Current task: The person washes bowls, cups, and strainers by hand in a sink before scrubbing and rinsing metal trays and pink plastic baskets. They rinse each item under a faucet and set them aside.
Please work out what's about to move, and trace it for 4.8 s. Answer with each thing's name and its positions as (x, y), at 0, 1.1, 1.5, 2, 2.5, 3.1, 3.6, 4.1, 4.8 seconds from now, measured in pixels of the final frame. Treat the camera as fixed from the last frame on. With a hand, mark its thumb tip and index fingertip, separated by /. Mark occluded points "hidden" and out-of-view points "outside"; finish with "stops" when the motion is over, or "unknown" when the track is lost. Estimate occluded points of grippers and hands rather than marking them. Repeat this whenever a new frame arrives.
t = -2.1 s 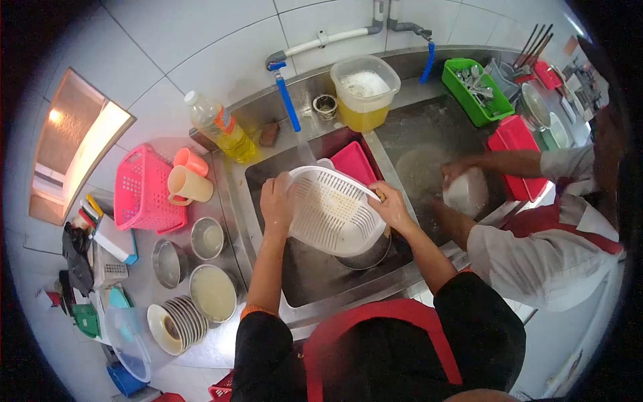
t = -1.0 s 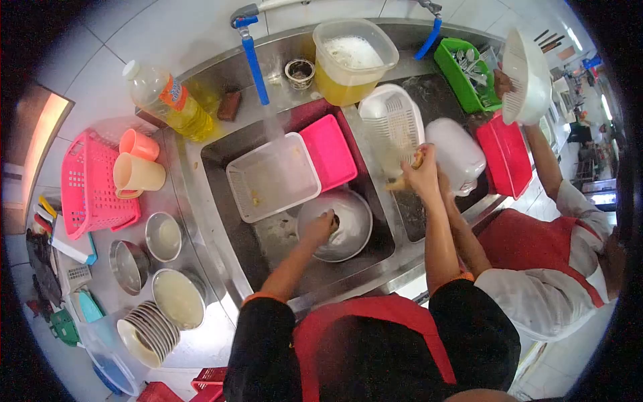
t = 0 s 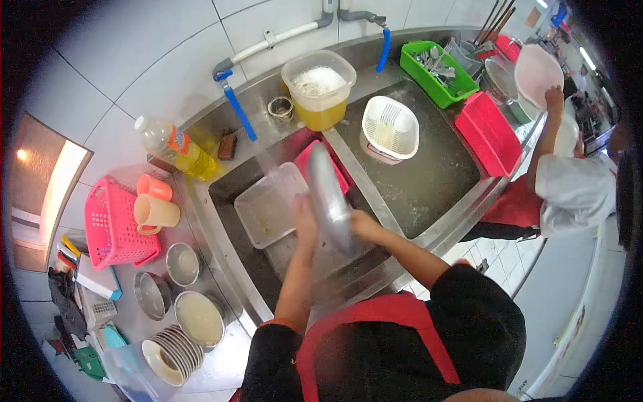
round steel lid: (330, 198) (405, 189) stops
white rectangular plastic basket: (269, 205) (279, 203) (300, 207) (299, 223) (286, 219) (290, 246) (296, 237) (309, 228) (300, 190)
yellow-brown sponge: hidden hidden hidden hidden hidden (277, 185) (307, 178) (303, 220) (298, 223)
left hand: (310, 195)/(312, 199) (287, 228)/(289, 226) (296, 234)/(299, 233) (303, 230)/(313, 230) (303, 218)/(315, 215) (322, 252)/(333, 256) (297, 265)/(292, 252) (305, 260)/(290, 251) (316, 245)/(287, 231)
right hand: (348, 224)/(341, 223) (250, 51)/(259, 41) (196, 74)/(215, 66) (218, 75)/(206, 63) (318, 87)/(306, 84) (284, 186)/(286, 183) (312, 185)/(308, 166) (301, 234)/(296, 224) (306, 197)/(285, 206)

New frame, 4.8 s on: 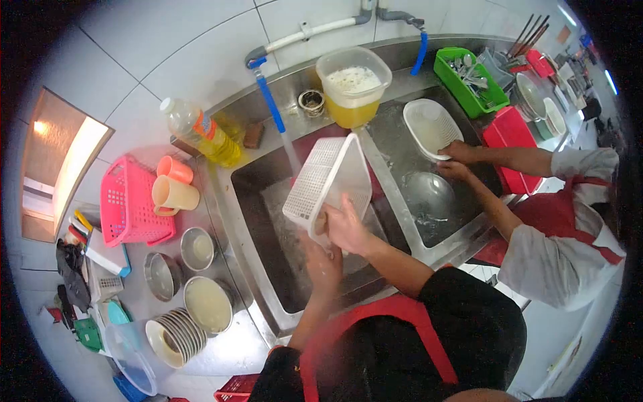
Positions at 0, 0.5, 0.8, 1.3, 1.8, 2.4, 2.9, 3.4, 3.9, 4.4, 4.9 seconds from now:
white rectangular plastic basket: (328, 188) (425, 142) (420, 150) (397, 167) stops
deep pink plastic tray: (370, 179) (329, 189) (331, 195) (279, 217) (287, 242) (409, 152) (409, 127) (404, 133) stops
yellow-brown sponge: (321, 221) (352, 184) (367, 165) (387, 139) (282, 251) hidden hidden hidden hidden hidden hidden
left hand: (336, 244)/(308, 228) (319, 213)/(309, 205) (309, 213)/(306, 212) (269, 236)/(256, 228) (286, 266)/(253, 252) (369, 159)/(360, 133) (268, 63)/(260, 41) (297, 179)/(289, 156) (317, 398)/(312, 398) outside outside
right hand: (333, 196)/(310, 202) (447, 142)/(447, 139) (452, 109)/(444, 119) (391, 156)/(391, 148) (284, 260)/(278, 251) (420, 180)/(420, 177) (450, 116)/(455, 119) (343, 83)/(344, 85) (233, 264)/(233, 259) outside outside

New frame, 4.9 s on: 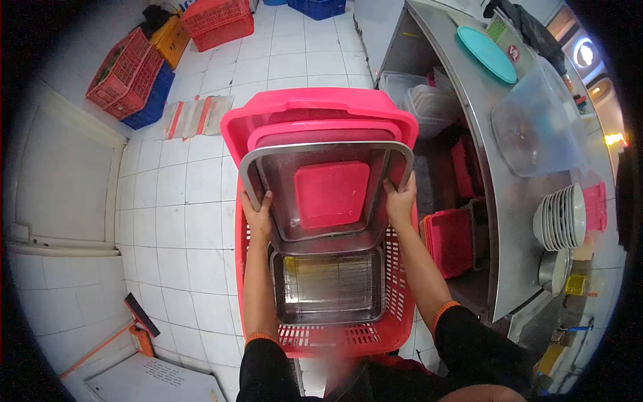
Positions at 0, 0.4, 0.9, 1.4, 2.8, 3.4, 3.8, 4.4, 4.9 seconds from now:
yellow-brown sponge: hidden hidden hidden hidden (554, 360) (554, 331) (564, 338) (559, 354) (555, 356)
shallow pink plastic tray: (331, 194) (348, 174) hidden (540, 386) (509, 344) (538, 340) (552, 325) (561, 344) (560, 346)
shallow steel tray: (323, 201) (338, 157) hidden (555, 378) (557, 364) stops
deep steel pan: (325, 199) (336, 166) hidden hidden (540, 353) stops
large pink plastic basin: (320, 109) (333, 48) hidden hidden (571, 327) stops
left hand: (271, 192)/(251, 181) (245, 164)/(222, 145) unknown
right hand: (386, 180)/(397, 162) (440, 150)/(452, 123) unknown

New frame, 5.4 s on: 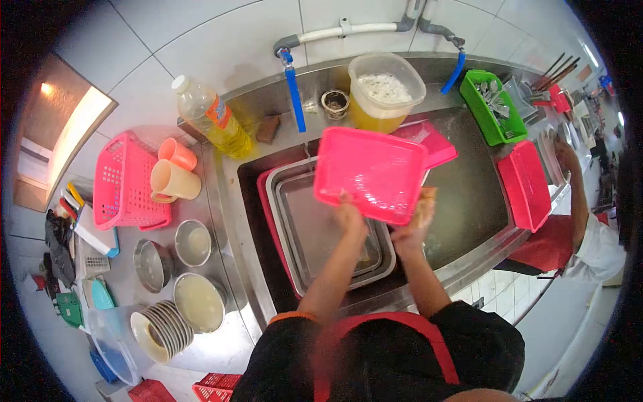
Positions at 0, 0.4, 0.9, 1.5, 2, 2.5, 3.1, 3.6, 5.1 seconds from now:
yellow-brown sponge: (426, 207) (442, 248) (433, 210) (368, 82) (317, 202) (304, 184) (323, 219) (340, 189) (481, 217)
shallow pink plastic tray: (370, 175) (456, 196) (454, 189) (454, 189) (454, 189) (454, 189) (454, 189) (454, 189) hidden
shallow steel tray: (316, 226) (316, 226) (336, 207) (259, 206) (322, 229) (313, 224) (271, 231) (262, 220) (459, 185)
left hand: (343, 190)/(347, 186) (321, 185)/(315, 173) (296, 182)/(296, 173) (219, 274)/(211, 250) (294, 276)/(288, 263) (287, 274)/(283, 260) (256, 300)/(245, 279) (254, 308)/(241, 291) (306, 181)/(305, 171)
right hand: (422, 200)/(417, 187) (453, 229)/(450, 227) (439, 206)/(428, 205) (371, 85)/(368, 82) (319, 214)/(311, 198) (312, 209)/(300, 190) (333, 240)/(325, 223) (337, 190)/(337, 179) (471, 243)/(484, 215)

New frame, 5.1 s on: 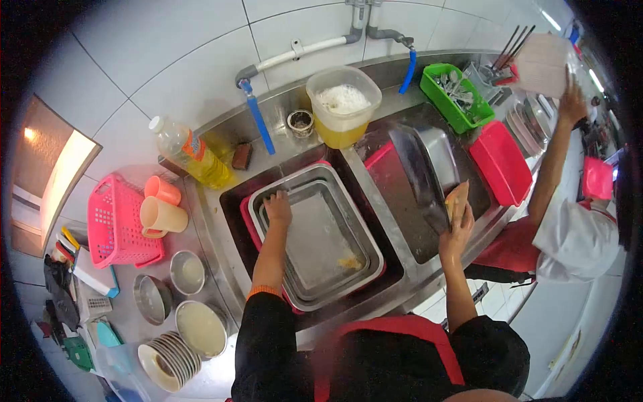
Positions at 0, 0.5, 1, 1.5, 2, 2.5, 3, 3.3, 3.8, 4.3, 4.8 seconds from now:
yellow-brown sponge: (457, 203) (439, 199) (429, 178) (337, 116) (332, 254) (322, 240) (309, 222) (299, 209) (334, 95) (297, 146) (277, 215)
shallow steel tray: (427, 176) (405, 190) (395, 186) stops
shallow steel tray: (316, 239) (316, 239) (314, 236) (294, 237) (207, 267) (192, 288) (198, 309) (194, 309) (284, 243) (302, 220) (285, 229)
left hand: (285, 201)/(283, 191) (283, 206)/(282, 195) (285, 204)/(277, 193) (252, 251)/(255, 240) (160, 313)/(154, 288) (160, 346)/(155, 326) (184, 384)/(184, 381) (194, 385)/(196, 387) (273, 294)/(262, 285) (277, 270)/(265, 253) (266, 280)/(253, 262)
right hand: (452, 229)/(458, 200) (431, 209)/(441, 202) (432, 189)/(438, 183) (337, 118)/(359, 119) (309, 238)/(304, 225) (271, 255)/(246, 241) (284, 300)/(267, 297) (296, 169)/(297, 177) (333, 100)/(335, 96) (310, 152)/(301, 149) (293, 248)/(272, 225)

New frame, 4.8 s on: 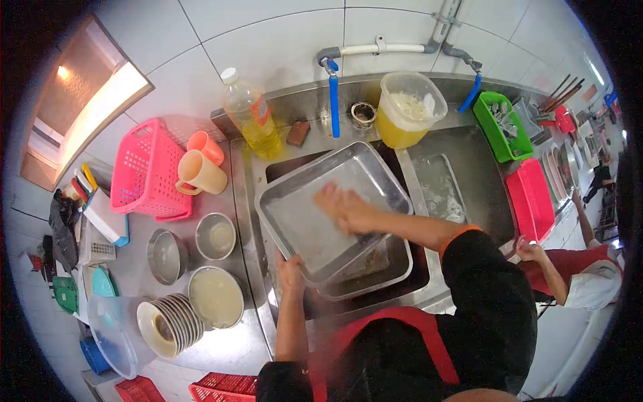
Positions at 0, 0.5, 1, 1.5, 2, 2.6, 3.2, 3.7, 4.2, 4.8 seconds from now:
yellow-brown sponge: (328, 198) (391, 197) (462, 158) (494, 242) hidden hidden (350, 230) (379, 253) (404, 272) (467, 245)
shallow steel tray: (332, 213) (339, 220) (406, 216) (488, 199) (477, 202) (466, 198) (496, 209) (496, 209) (496, 209) hidden
deep steel pan: (367, 259) (367, 259) (367, 259) (367, 259) (367, 259) (367, 259) (367, 259) (367, 259) (367, 259) (363, 233)
white cutting board: (370, 261) (370, 261) (370, 261) (370, 261) (370, 261) (372, 212) (452, 242) (391, 278) (479, 222) (482, 193)
left hand: (302, 260)/(291, 240) (300, 269)/(281, 247) (363, 258)/(361, 253) (433, 249)/(422, 236) (340, 224)/(334, 211) (343, 208)/(331, 200) (344, 249)/(333, 242) (287, 288)/(281, 279) (369, 237)/(376, 231) (315, 233)/(307, 228)
right hand: (337, 233)/(320, 207) (398, 201)/(382, 193) (472, 177)/(456, 153) (475, 245)/(501, 230) (494, 222)/(504, 212) (487, 228)/(494, 227) (364, 238)/(359, 228) (356, 203)/(343, 207) (415, 251)/(405, 237) (471, 224)/(472, 226)

